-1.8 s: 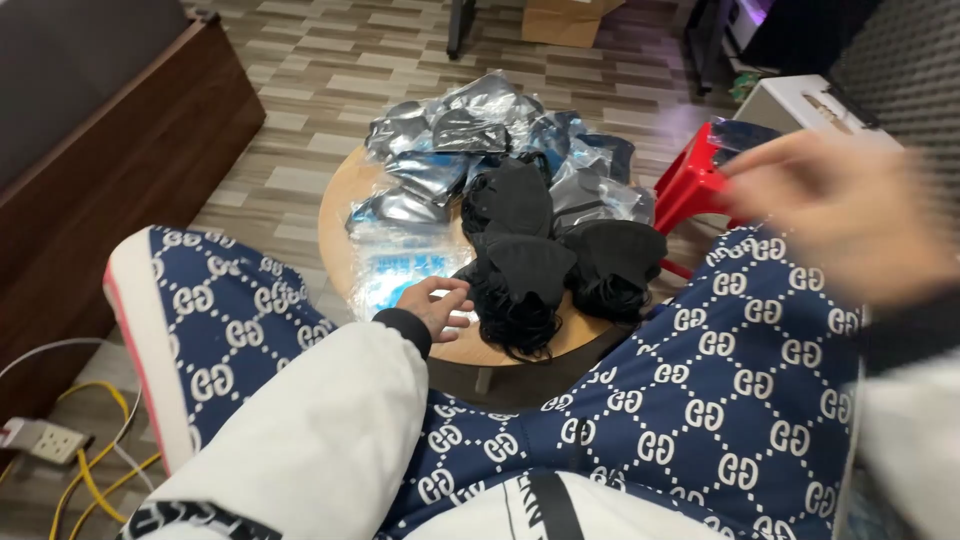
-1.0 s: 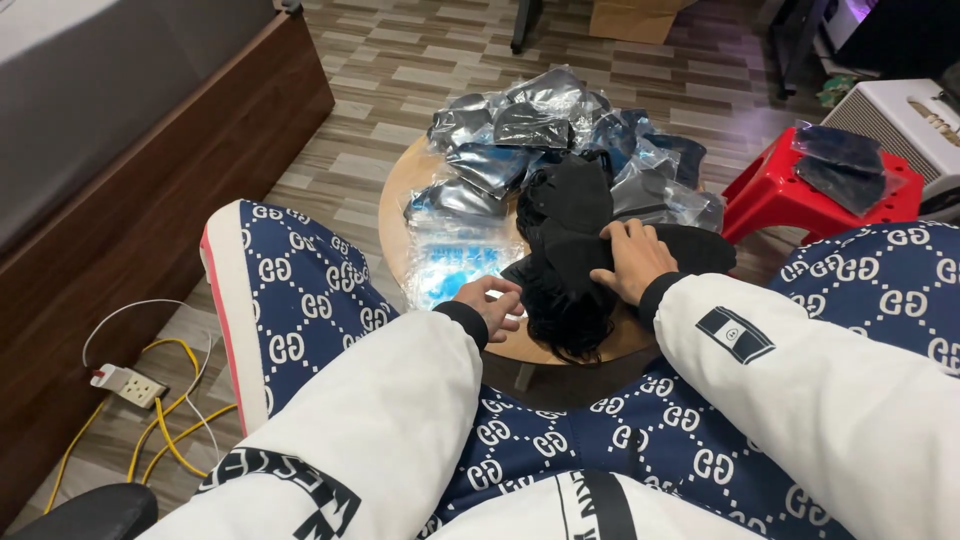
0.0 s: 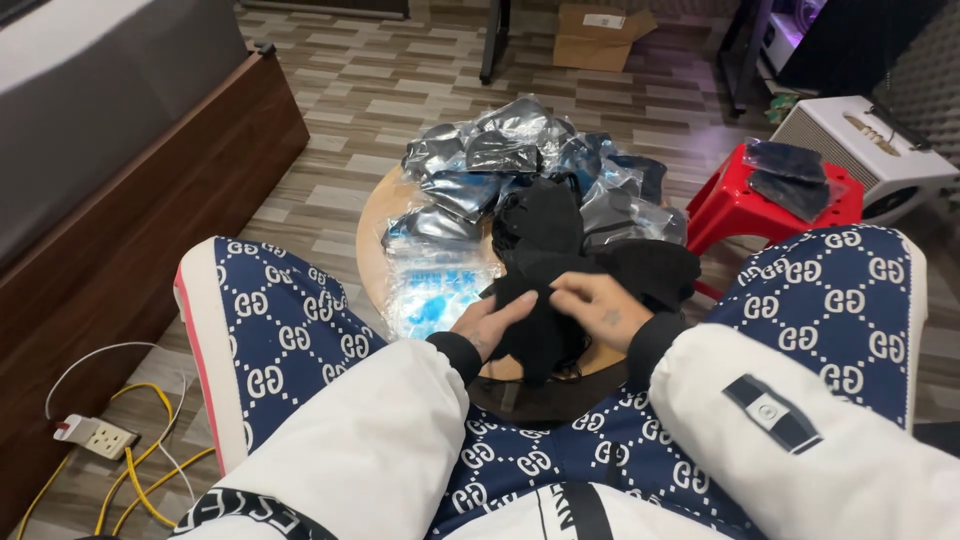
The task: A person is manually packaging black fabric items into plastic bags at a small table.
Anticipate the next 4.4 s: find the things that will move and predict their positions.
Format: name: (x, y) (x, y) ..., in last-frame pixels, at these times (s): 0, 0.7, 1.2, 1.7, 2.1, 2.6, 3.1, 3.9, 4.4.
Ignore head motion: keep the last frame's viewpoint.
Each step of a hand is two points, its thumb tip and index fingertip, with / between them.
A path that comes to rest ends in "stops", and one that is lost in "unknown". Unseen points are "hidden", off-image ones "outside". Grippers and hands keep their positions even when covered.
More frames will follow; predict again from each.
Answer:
black fabric face mask: (531, 315) (499, 325) (499, 324) (500, 325) (495, 326) (459, 291) hidden hidden hidden
black fabric face mask: hidden (542, 283) (542, 283) (542, 283) (549, 286) (525, 317) (521, 322) (528, 311) (495, 320)
left hand: (554, 292)/(531, 296) (492, 308)/(476, 314) (489, 309)/(475, 314) (493, 308)/(483, 311) (489, 308)/(476, 310) (490, 287)/(480, 299) (484, 248)/(487, 302) (482, 265)/(501, 264) (484, 300)/(471, 313)
right hand: (552, 294)/(542, 296) (561, 296)/(564, 270) (566, 298)/(568, 275) (567, 302)/(580, 271) (579, 269)/(586, 262) (553, 283)/(548, 284) (553, 296)/(558, 294) (553, 293)/(543, 298) (566, 296)/(562, 284)

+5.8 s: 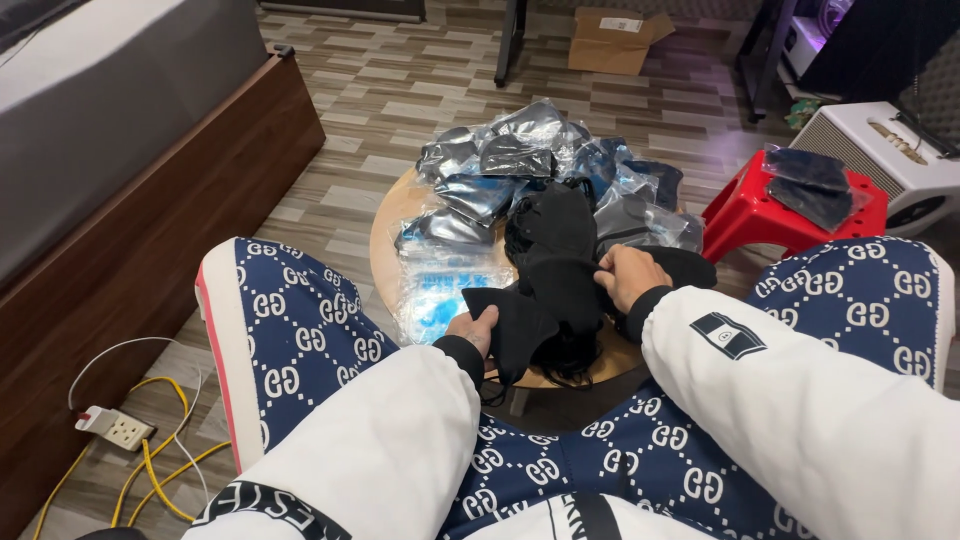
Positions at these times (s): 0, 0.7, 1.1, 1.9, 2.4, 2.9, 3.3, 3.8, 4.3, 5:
black fabric face mask: (511, 327) (482, 292) hidden hidden hidden hidden hidden hidden hidden hidden
black fabric face mask: (566, 289) (550, 327) (542, 323) (544, 322) (541, 318) (506, 321) (511, 323) (513, 323) (512, 322) (490, 308)
black fabric face mask: hidden hidden hidden hidden hidden (559, 279) (559, 279) (559, 279) (567, 292) (567, 309)
left hand: (502, 305)/(488, 317) (506, 292)/(493, 309) (523, 297)/(512, 302) (509, 265)/(529, 262) (498, 263)/(527, 264) (493, 298)/(478, 311) (499, 299)/(484, 311) (500, 298)/(485, 311) (493, 303)/(480, 314) (477, 290)/(463, 304)
right hand: (598, 277)/(603, 269) (589, 297)/(578, 297) (576, 296)/(578, 292) (572, 302)/(567, 313) (569, 297)/(561, 311) (577, 303)/(575, 300) (579, 308)/(584, 284) (586, 306)/(595, 280) (589, 304)/(603, 279) (591, 289)/(586, 285)

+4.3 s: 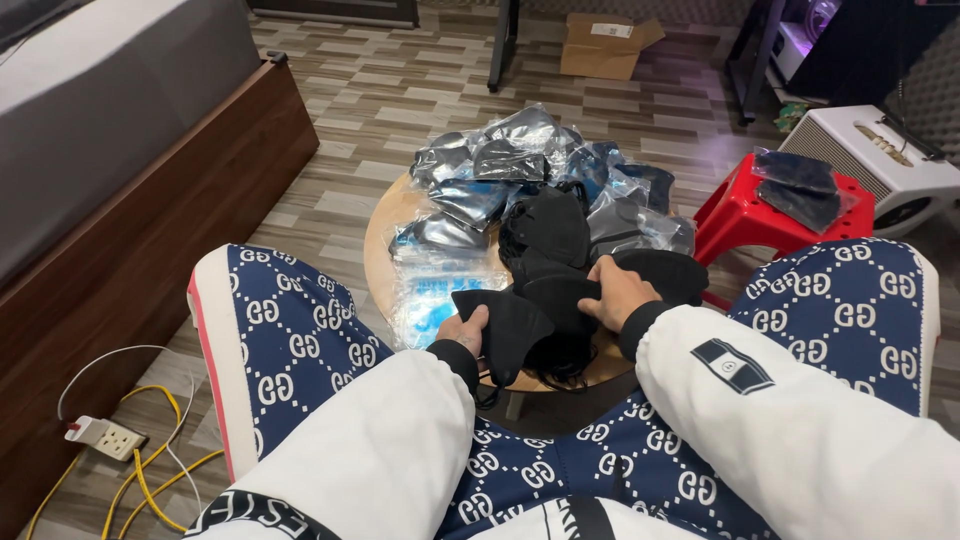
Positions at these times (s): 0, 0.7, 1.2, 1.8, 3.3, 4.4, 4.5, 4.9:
black fabric face mask: (506, 326) (484, 312) hidden hidden hidden hidden hidden hidden
black fabric face mask: (559, 295) (559, 312) (524, 321) (531, 324) (506, 328) (484, 315) (479, 313) hidden
black fabric face mask: hidden hidden hidden hidden (548, 285) (568, 278) (578, 278) (525, 321)
left hand: (487, 306)/(473, 318) (471, 294)/(457, 308) (523, 295)/(522, 310) (515, 279)/(504, 303) (505, 305)/(486, 322) (459, 298)/(447, 313) (457, 297)/(444, 310) (505, 292)/(492, 301)
right hand: (581, 307)/(595, 282) (583, 292)/(578, 288) (551, 315)/(563, 307) (554, 307)/(550, 314) (570, 315)/(568, 297) (608, 256)/(605, 250) (621, 253)/(620, 246) (556, 303)/(556, 294)

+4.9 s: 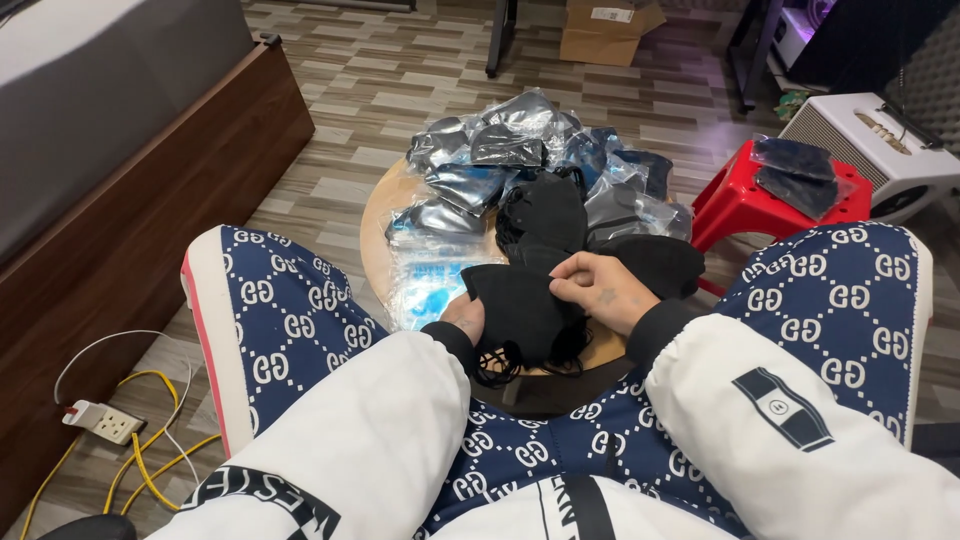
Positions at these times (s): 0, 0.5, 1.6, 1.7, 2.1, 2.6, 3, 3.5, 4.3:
black fabric face mask: (522, 307) (531, 309) (535, 309) (532, 312) (501, 313) (502, 312) (495, 310) (455, 276) hidden
black fabric face mask: hidden hidden hidden hidden (549, 273) (549, 273) (561, 281) (530, 294) (527, 309)
left hand: (502, 278)/(489, 288) (492, 258)/(492, 292) (507, 252)/(528, 257) (555, 274)/(542, 288) (483, 291)/(470, 300) (480, 289)/(469, 299) (470, 289)/(456, 300) (462, 281)/(450, 293) (512, 262)/(496, 294)
right hand: (553, 289)/(553, 280) (556, 292)/(562, 290) (542, 277)/(535, 289) (542, 277)/(538, 290) (569, 287)/(574, 275) (577, 293)/(593, 265) (587, 265)/(587, 258) (561, 267)/(554, 264) (558, 283)/(564, 276)

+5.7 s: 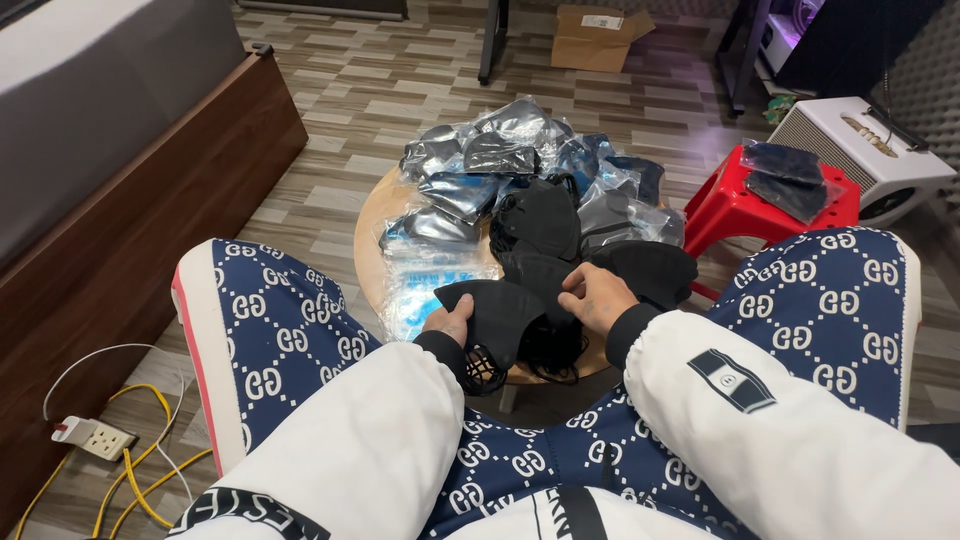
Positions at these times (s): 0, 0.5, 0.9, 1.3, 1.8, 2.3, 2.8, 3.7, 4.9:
black fabric face mask: (495, 314) (499, 314) (500, 316) (499, 316) (496, 316) (461, 291) hidden hidden hidden
black fabric face mask: (540, 276) (540, 276) (540, 276) (547, 277) (561, 275) (519, 307) (519, 312) (516, 299) (493, 310)
left hand: (467, 295)/(451, 308) (477, 294)/(458, 309) (478, 293)/(459, 307) (474, 295)/(454, 310) (472, 294)/(455, 309) (485, 287)/(468, 303) (509, 282)/(505, 299) (466, 249)/(487, 243) (473, 294)/(459, 306)
right hand: (562, 298)/(566, 288) (559, 305)/(579, 269) (560, 307)/(583, 268) (574, 285)/(593, 257) (592, 261)/(592, 250) (531, 294)/(523, 294) (542, 300)/(552, 290) (540, 280)/(533, 287) (558, 295)/(564, 278)

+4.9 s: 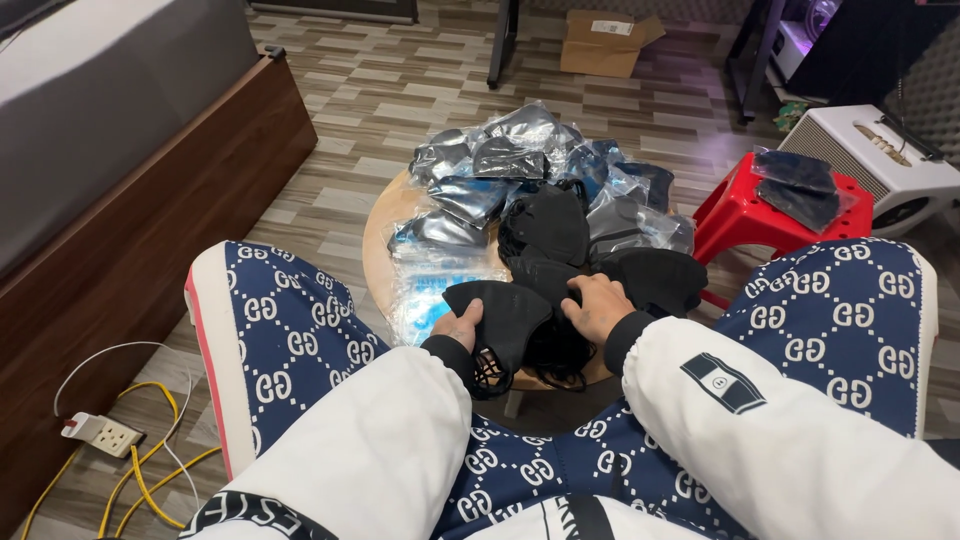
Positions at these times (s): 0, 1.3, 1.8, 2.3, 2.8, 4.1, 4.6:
black fabric face mask: (546, 279) (562, 291) (573, 287) (525, 317) (530, 320) (527, 320) (509, 315)
left hand: (480, 299)/(466, 310) (470, 305)/(454, 316) (458, 299)/(445, 311) (505, 289)/(495, 298) (447, 282)/(489, 309) (522, 302)/(507, 307) (489, 300)/(473, 307)
right hand: (565, 302)/(572, 284) (585, 279)/(588, 271) (601, 253)/(593, 248) (541, 287)/(535, 282) (554, 290)/(560, 287) (542, 285)/(544, 297) (572, 306)/(577, 291)

